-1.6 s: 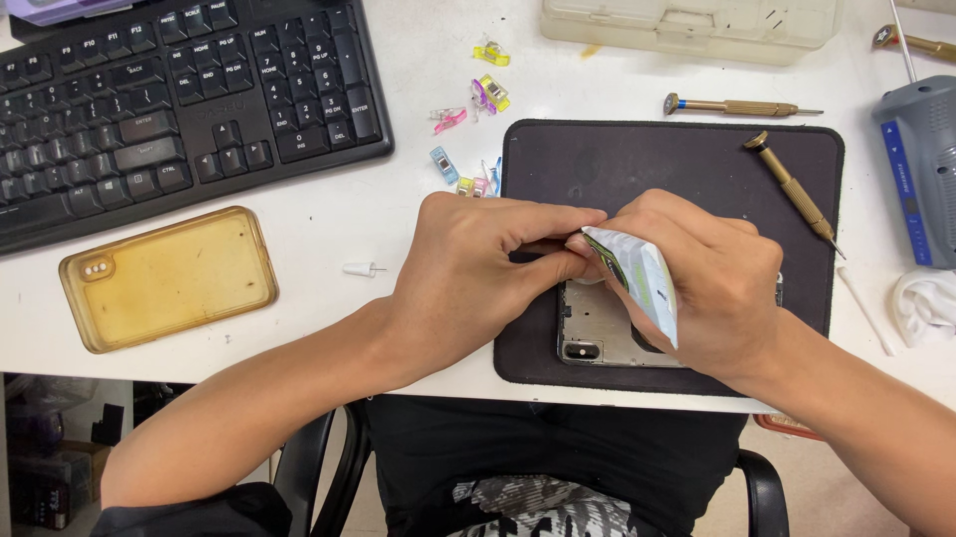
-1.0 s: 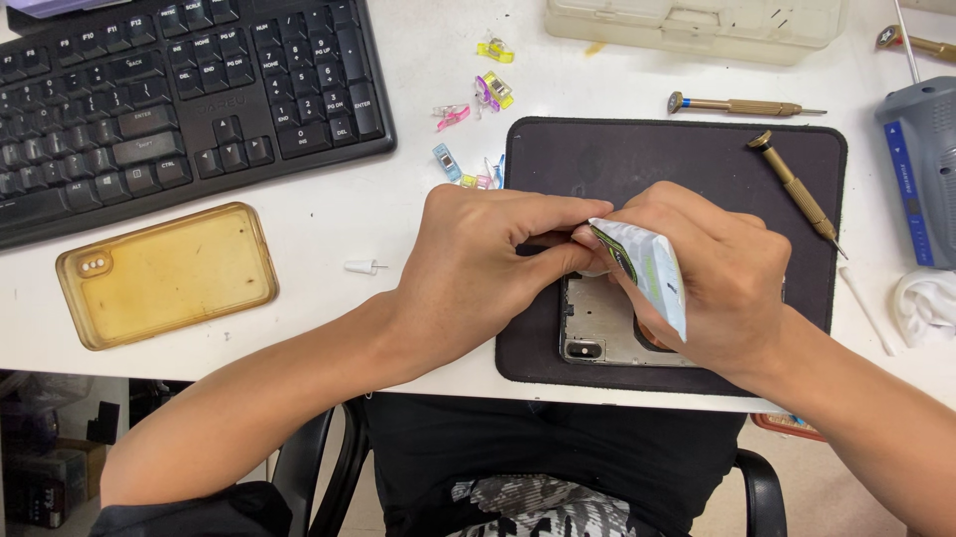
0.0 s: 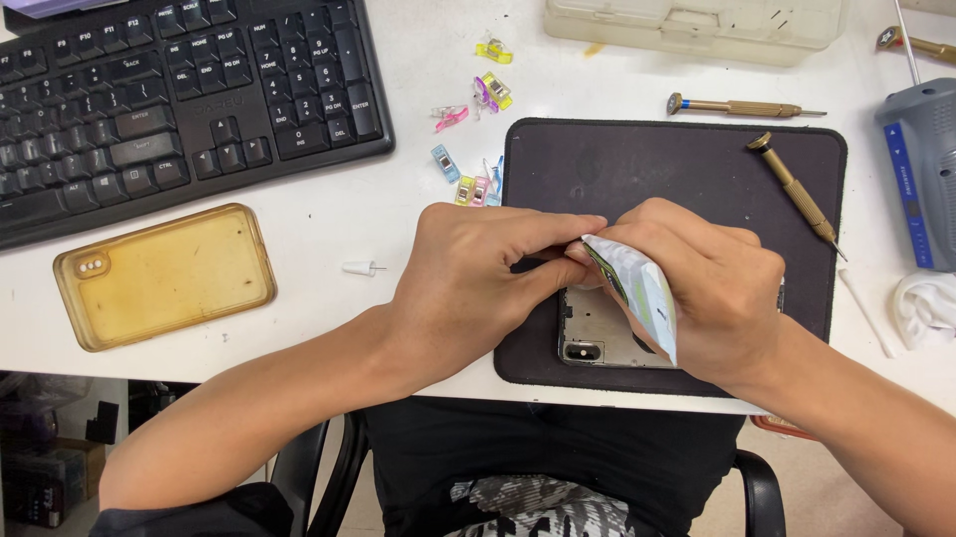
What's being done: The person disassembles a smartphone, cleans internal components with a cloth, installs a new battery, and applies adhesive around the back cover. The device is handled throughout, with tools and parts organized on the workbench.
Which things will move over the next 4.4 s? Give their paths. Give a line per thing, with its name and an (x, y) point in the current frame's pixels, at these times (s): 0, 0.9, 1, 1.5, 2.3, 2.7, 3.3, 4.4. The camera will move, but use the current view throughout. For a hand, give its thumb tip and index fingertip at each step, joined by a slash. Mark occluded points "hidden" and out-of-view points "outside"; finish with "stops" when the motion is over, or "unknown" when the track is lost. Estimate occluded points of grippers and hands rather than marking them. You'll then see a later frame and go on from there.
white and green glue tube: (633, 289) (631, 297) (631, 297) (632, 302) (628, 311) (628, 312) (625, 319) (623, 328)
left hand: (588, 263)/(601, 218) (585, 275)/(599, 227) (586, 273)/(599, 229) (583, 275)/(595, 232) (585, 288)/(595, 241) (583, 291)/(592, 244) (581, 296)/(590, 249) (580, 306)/(589, 260)
right hand: (571, 267)/(589, 239) (578, 274)/(584, 242) (577, 275)/(585, 244) (571, 282)/(582, 247) (577, 292)/(587, 257) (575, 293)/(588, 259) (572, 297)/(582, 266) (566, 315)/(580, 274)

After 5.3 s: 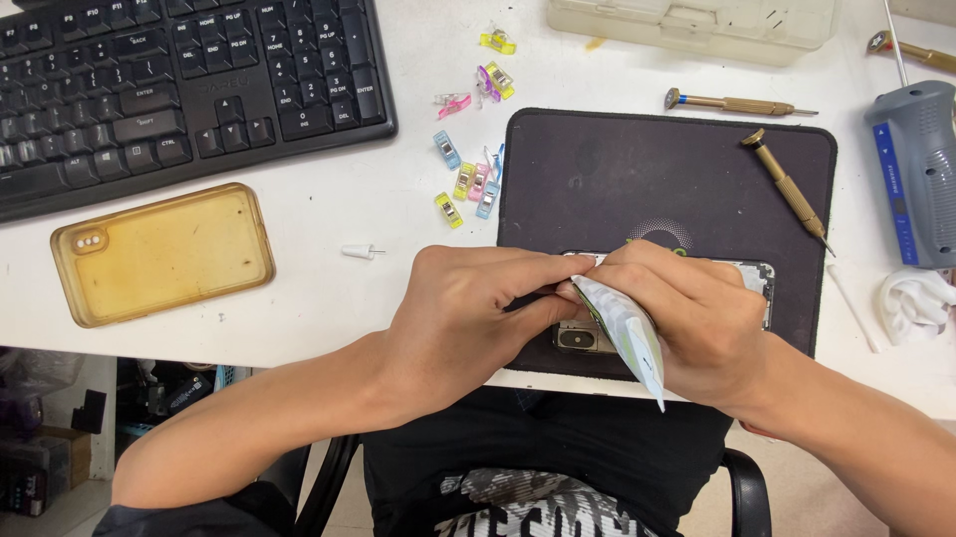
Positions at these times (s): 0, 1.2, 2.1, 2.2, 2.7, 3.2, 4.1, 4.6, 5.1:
white and green glue tube: (620, 328) (619, 336) (619, 343) (618, 345) (617, 350) (618, 354) (620, 362) (624, 365) (628, 365)
left hand: (581, 304)/(592, 258) (575, 314)/(586, 269) (573, 319)/(583, 274) (572, 321)/(585, 276) (572, 328)/(582, 280) (572, 334)/(581, 287) (572, 341)/(586, 295) (576, 340)/(589, 295) (581, 343)/(594, 297)
right hand: (570, 312)/(584, 272) (575, 317)/(587, 279) (575, 325)/(589, 288) (578, 325)/(590, 287) (576, 330)/(588, 291) (579, 330)/(588, 294) (585, 342)/(587, 305) stops

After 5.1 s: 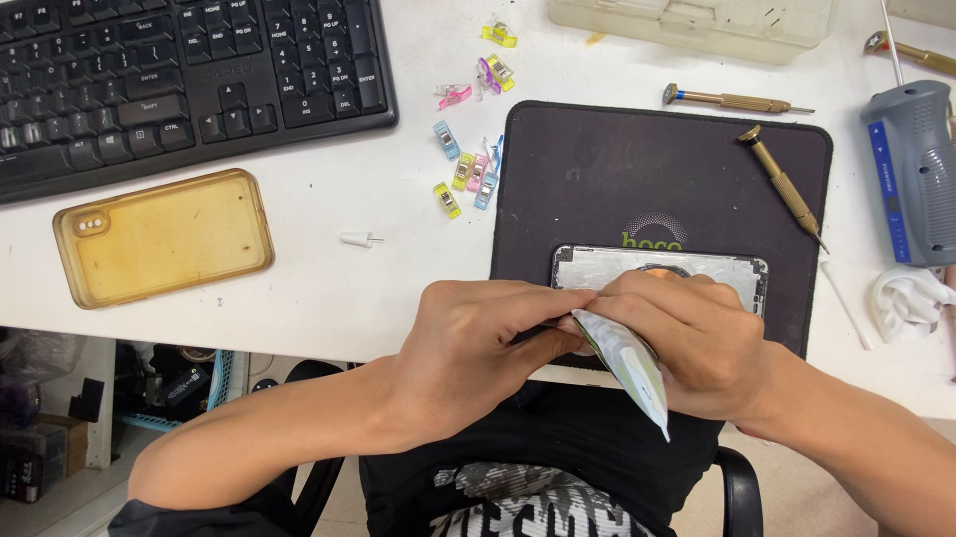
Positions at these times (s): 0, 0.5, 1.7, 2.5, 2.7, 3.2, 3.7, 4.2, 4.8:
left hand: (578, 339)/(592, 293) (581, 340)/(595, 295) (595, 341)/(607, 292) (593, 333)/(609, 287) (593, 331)/(609, 286) (594, 325)/(605, 282) (592, 329)/(606, 287) stops
right hand: (584, 338)/(589, 301) (588, 340)/(594, 304) (592, 344)/(603, 307) (590, 333)/(602, 297) (590, 329)/(605, 296) (589, 322)/(607, 289) (589, 331)/(603, 295) stops

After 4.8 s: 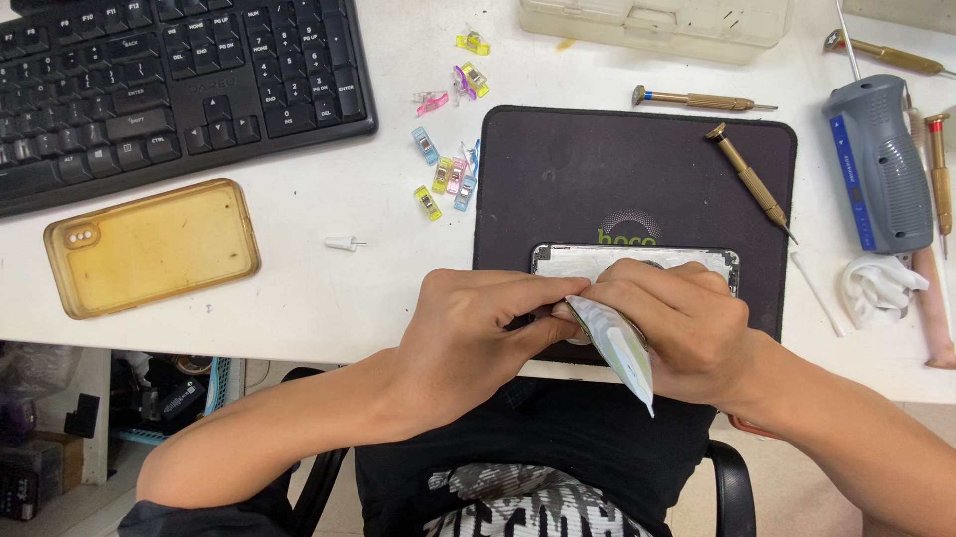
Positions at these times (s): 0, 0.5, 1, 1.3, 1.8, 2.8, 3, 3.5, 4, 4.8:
white and green glue tube: (614, 343) (613, 350) (610, 353) (603, 355) (594, 350) (593, 341) (594, 340) (594, 342) (599, 342) (607, 342)
left hand: (575, 326)/(586, 284) (572, 327)/(584, 282) (567, 332)/(581, 284) (564, 328)/(574, 282) (556, 327)/(563, 281) (555, 317)/(561, 271) (558, 313)/(564, 270) (556, 316)/(563, 270) (559, 313)/(566, 267) (572, 317)/(579, 271)
right hand: (576, 322)/(587, 286) (573, 324)/(586, 289) (568, 331)/(583, 292) (561, 335)/(577, 291) (554, 333)/(567, 289) (557, 323)/(568, 279) (551, 323)/(568, 279) (558, 320)/(568, 278) (559, 322)/(572, 281) (569, 318)/(586, 279)

